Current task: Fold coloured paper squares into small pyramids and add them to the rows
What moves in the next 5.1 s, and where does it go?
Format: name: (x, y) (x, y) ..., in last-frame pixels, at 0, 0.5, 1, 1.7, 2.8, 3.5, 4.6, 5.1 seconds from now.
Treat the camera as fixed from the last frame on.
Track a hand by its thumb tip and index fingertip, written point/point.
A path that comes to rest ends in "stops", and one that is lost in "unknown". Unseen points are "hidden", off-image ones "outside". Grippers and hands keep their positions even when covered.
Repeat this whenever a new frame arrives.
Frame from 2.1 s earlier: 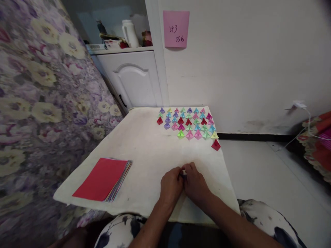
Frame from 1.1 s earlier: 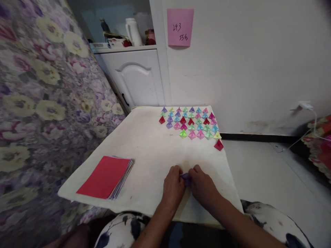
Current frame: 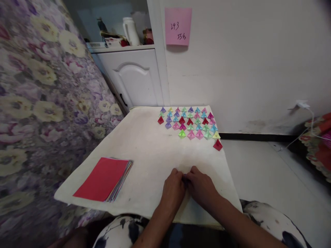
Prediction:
purple folded paper pyramid: (185, 178) (184, 178) (185, 177) (187, 178) (186, 178) (186, 177) (187, 178) (203, 152)
left hand: (180, 180)/(186, 182) (179, 180)/(185, 180) (177, 175)/(179, 168) (176, 176)/(179, 173) (178, 181)/(183, 173) (181, 180)/(185, 175) stops
right hand: (189, 181)/(186, 182) (186, 178)/(186, 181) (189, 174)/(189, 179) (201, 171)/(196, 167) (192, 176)/(188, 177) (191, 181)/(187, 183) (189, 176)/(190, 179) (207, 149)/(203, 151)

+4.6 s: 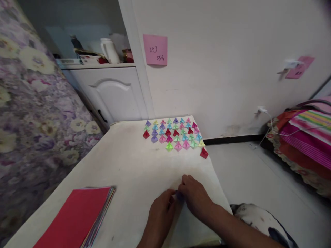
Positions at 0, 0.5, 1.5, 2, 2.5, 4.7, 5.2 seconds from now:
purple folded paper pyramid: (179, 196) (192, 164) (192, 154) (193, 155) (194, 153) (195, 156) (195, 156)
left hand: (172, 203)/(178, 195) (173, 200)/(177, 193) (173, 201)/(177, 194) (174, 202)/(178, 195) (175, 204)/(179, 196) (163, 185)/(164, 188) (164, 186)/(165, 188)
right hand: (182, 193)/(183, 196) (196, 160)/(192, 163) (196, 154)/(196, 155) (197, 157)/(195, 157) (199, 154)/(197, 157) unknown

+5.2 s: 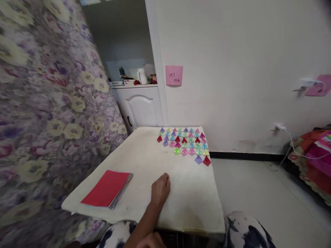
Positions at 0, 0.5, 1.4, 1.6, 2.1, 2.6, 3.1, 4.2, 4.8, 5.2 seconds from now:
red paper square: (107, 188) (107, 188) (107, 188) (107, 188) (111, 190) (111, 184) (157, 186) (168, 195) (171, 197) (171, 199)
left hand: (168, 178)/(169, 181) (168, 181)/(169, 182) (112, 201)/(110, 194) (115, 203)/(114, 194) (112, 202)/(113, 197) (105, 194)/(109, 194) (158, 202)/(161, 203) (151, 194)/(153, 188) (157, 195)/(157, 185) (156, 196)/(156, 185)

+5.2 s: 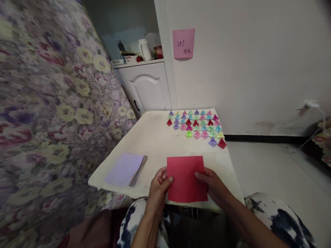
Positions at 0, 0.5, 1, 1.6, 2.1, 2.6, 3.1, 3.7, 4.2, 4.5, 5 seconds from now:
red paper square: (186, 178) (184, 177) (185, 178) (188, 181) (181, 167) (185, 173) (180, 175) (183, 174) (183, 175) (184, 165) (177, 153)
left hand: (174, 177)/(172, 167) (172, 176)/(170, 168) (173, 176)/(171, 173) (171, 178)/(170, 174) (172, 176)/(170, 174) (171, 175)/(170, 175) (182, 176)/(179, 170) (177, 175)/(178, 180) (185, 175)/(185, 176) (189, 166)/(186, 169) (182, 154)/(181, 155)
right hand: (197, 174)/(191, 168) (195, 178)/(191, 169) (196, 175)/(193, 167) (201, 176)/(197, 171) (200, 174)/(197, 166) (195, 176)/(193, 174) (189, 178)/(189, 177) (194, 173)/(191, 173) (194, 173)/(191, 174) (199, 165)/(202, 170) (204, 149)/(203, 148)

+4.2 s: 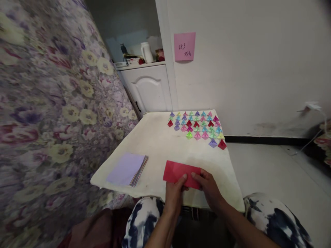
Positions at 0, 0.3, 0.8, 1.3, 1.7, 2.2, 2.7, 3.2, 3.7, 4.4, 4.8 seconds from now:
red paper square: (183, 174) (184, 165) (178, 154) (182, 156) (181, 155) (183, 157) (184, 157) (183, 156) (186, 157) (190, 158) (194, 158)
left hand: (185, 174)/(185, 176) (188, 166)/(186, 169) (183, 154)/(181, 156) (187, 156)/(187, 158) (189, 157)/(191, 161) (192, 158)/(193, 162) (191, 159)/(192, 165) (189, 158)/(189, 163) (191, 160)/(190, 167) (197, 166)/(195, 174) (196, 166)/(194, 174)
right hand: (193, 173)/(191, 174) (199, 165)/(202, 170) (203, 150)/(203, 148) (196, 161)/(189, 159) (195, 158)/(195, 160) (196, 156)/(200, 160) (196, 157)/(198, 155) (197, 155)/(198, 149) (199, 157)/(199, 155) (196, 163)/(199, 165) (197, 160)/(197, 162)

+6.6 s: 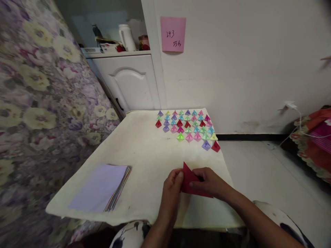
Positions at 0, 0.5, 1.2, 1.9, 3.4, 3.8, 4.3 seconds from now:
left hand: (184, 173)/(187, 172) (187, 175)/(186, 173) (181, 172)/(181, 175) (194, 184)/(194, 185) (194, 186)/(193, 189) (193, 185)/(193, 186) (190, 183)/(190, 186)
right hand: (191, 185)/(194, 187) (192, 183)/(198, 183) (192, 181)/(193, 180) (192, 178)/(195, 178) (195, 178)/(196, 180) (195, 182)/(195, 182) (195, 181)/(194, 179)

